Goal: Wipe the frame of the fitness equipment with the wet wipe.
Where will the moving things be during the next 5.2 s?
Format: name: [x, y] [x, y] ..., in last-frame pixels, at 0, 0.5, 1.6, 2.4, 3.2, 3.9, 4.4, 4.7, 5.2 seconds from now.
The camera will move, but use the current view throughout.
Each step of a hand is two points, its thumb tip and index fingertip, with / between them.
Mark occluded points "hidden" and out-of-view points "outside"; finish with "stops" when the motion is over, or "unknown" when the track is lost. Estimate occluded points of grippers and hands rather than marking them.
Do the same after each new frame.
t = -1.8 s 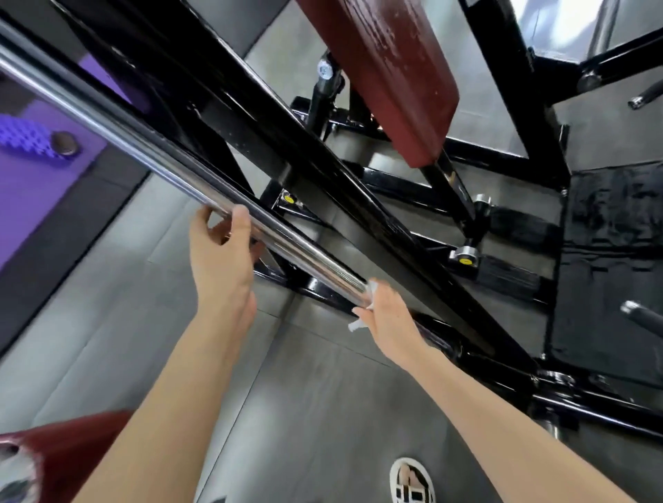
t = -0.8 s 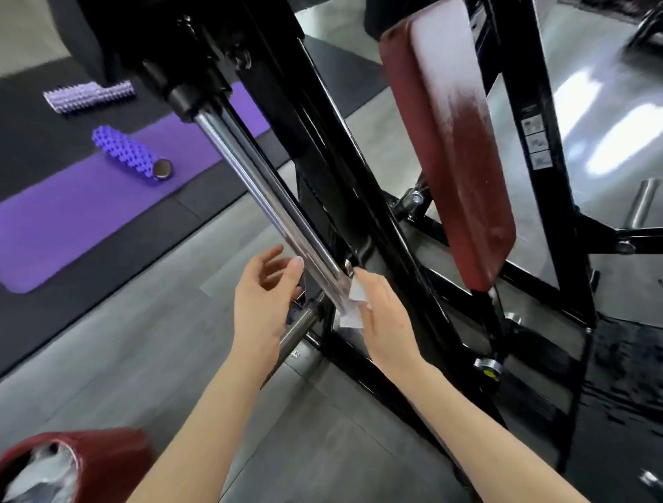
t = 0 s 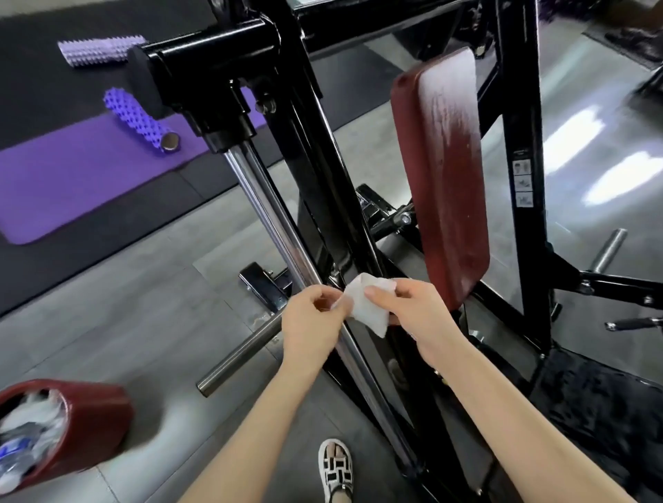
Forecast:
white wet wipe: [369, 301] [351, 255] [319, 245] [331, 252] [360, 311] [390, 353] [386, 358] [417, 396] [437, 432]
left hand: [350, 299]/[350, 301] [356, 266]/[356, 247] [341, 238]/[326, 227] [356, 247]/[330, 233] [394, 319]/[368, 305] [399, 366]/[402, 360] [400, 376]/[404, 367] [424, 413]/[429, 406] [435, 430]/[440, 422]
right hand: [367, 288]/[367, 298] [361, 264]/[356, 263] [384, 238]/[367, 228] [394, 232]/[378, 223] [418, 309]/[408, 299] [425, 403]/[428, 390] [448, 444]/[447, 430] [450, 452]/[447, 436] [438, 468]/[442, 451]

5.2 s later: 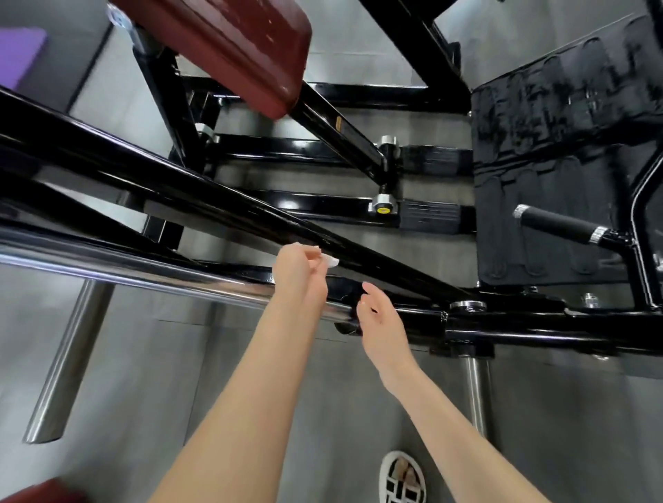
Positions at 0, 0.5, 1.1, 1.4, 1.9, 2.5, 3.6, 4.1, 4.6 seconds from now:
white wet wipe: [323, 259] [352, 263] [340, 258] [357, 261] [345, 265] [316, 333] [266, 303] outside outside
left hand: [321, 259]/[318, 244] [343, 255]/[349, 253] [291, 288]/[281, 275] [255, 281]/[247, 276] [199, 285]/[200, 268] [265, 342]/[263, 330] [123, 279]/[122, 257] outside outside
right hand: [359, 300]/[358, 277] [354, 265]/[352, 255] [349, 257]/[342, 253] [344, 273]/[350, 244] [345, 270]/[339, 247] [311, 334]/[310, 333] [259, 312]/[265, 280] outside outside

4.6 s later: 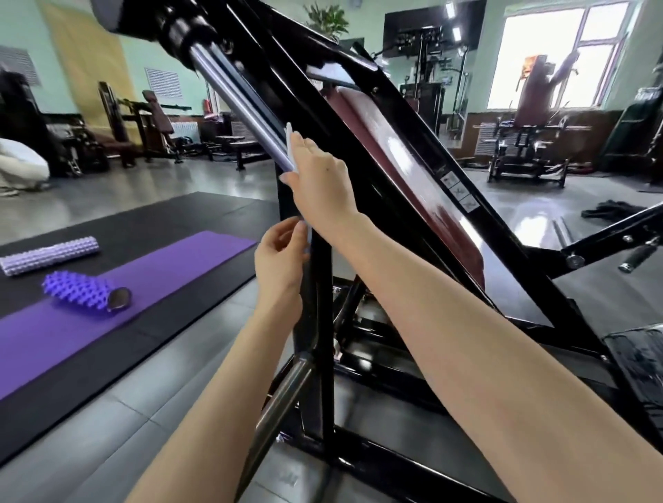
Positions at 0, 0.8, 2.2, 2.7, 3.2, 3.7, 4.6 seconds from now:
white wet wipe: [290, 145] [545, 445] hidden outside outside outside outside
left hand: [301, 221]/[300, 220] [470, 356]/[439, 340] outside outside outside outside outside
right hand: [282, 169]/[293, 119] [539, 461]/[544, 427] outside outside outside outside outside

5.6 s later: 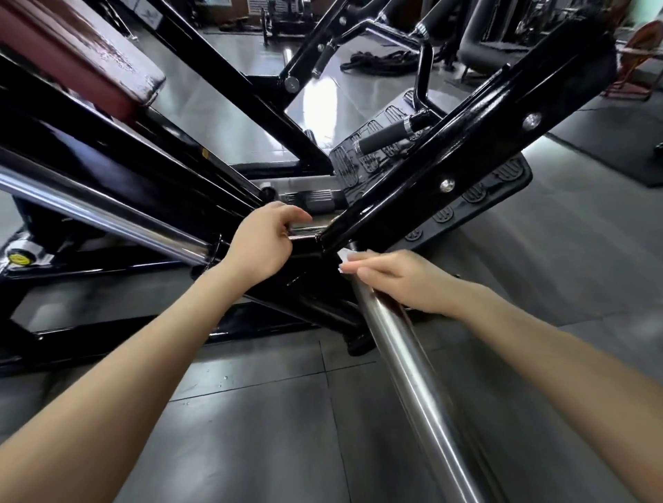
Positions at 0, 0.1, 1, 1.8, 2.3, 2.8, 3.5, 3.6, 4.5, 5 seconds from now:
white wet wipe: [347, 257] [362, 294] [373, 331] [424, 376] [466, 414] outside [555, 48] [560, 54] [495, 38] [506, 35]
left hand: [273, 235]/[308, 216] [268, 246]/[298, 226] [250, 296]/[273, 262] [297, 288]/[321, 239] [250, 265]/[298, 240] outside/[389, 21] [551, 28]/[506, 61] [542, 34]/[497, 68] [455, 47]/[460, 55] [513, 38]/[491, 49]
right hand: [359, 276]/[337, 270] [374, 313]/[350, 312] [393, 358]/[364, 350] [383, 349]/[411, 308] [471, 401]/[461, 396] outside [583, 44]/[559, 54] [585, 48]/[562, 62] [495, 37]/[485, 48] [494, 43]/[530, 10]

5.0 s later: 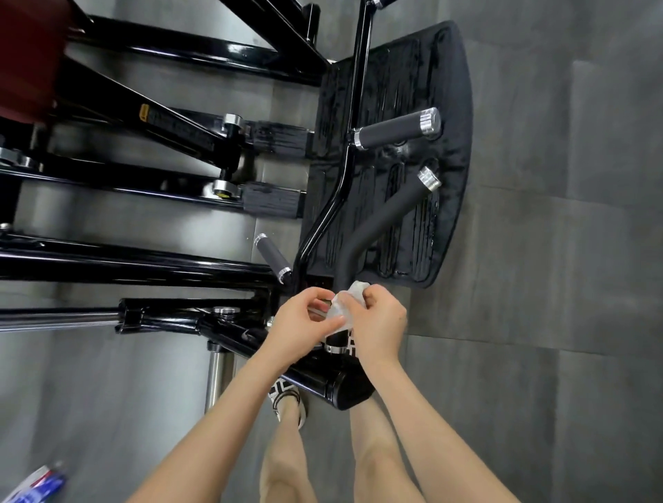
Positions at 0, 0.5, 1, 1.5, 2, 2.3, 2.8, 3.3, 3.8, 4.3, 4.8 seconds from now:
white wet wipe: [347, 304] [343, 265] [353, 246] [383, 216] [430, 173] [435, 180] [419, 187] [424, 192] [412, 205] [353, 263] [351, 312]
left hand: [344, 316]/[338, 298] [323, 261]/[323, 253] [357, 244]/[350, 228] [400, 220]/[392, 188] [463, 193]/[423, 172] [433, 164]/[419, 196] [420, 183]/[409, 188] [432, 182]/[405, 199] [419, 201]/[393, 202] [357, 258]/[338, 265] [361, 274]/[337, 273]
right hand: [344, 294]/[363, 310] [349, 260]/[351, 276] [360, 251]/[360, 255] [390, 232]/[387, 226] [421, 237]/[418, 235] [478, 165]/[477, 157] [420, 196]/[429, 201] [442, 220]/[446, 208] [433, 221]/[437, 210] [376, 299]/[378, 290] [372, 337]/[359, 332]

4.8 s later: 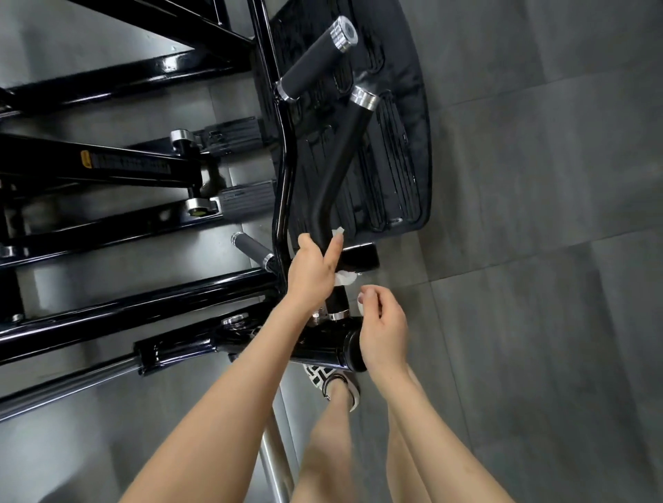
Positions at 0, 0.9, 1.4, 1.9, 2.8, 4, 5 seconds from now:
white wet wipe: [344, 273] [301, 278] [256, 242] [249, 256] [257, 260] [259, 329] [282, 355]
left hand: [339, 230]/[318, 239] [268, 236]/[314, 257] [216, 261]/[230, 261] [224, 262]/[228, 258] [209, 267]/[219, 255] [202, 299]/[210, 287] [229, 325]/[243, 316]
right hand: [371, 289]/[357, 289] [294, 290]/[291, 252] [285, 259]/[272, 259] [244, 252]/[247, 239] [252, 260]/[254, 224] [258, 318]/[268, 319] [288, 357]/[280, 330]

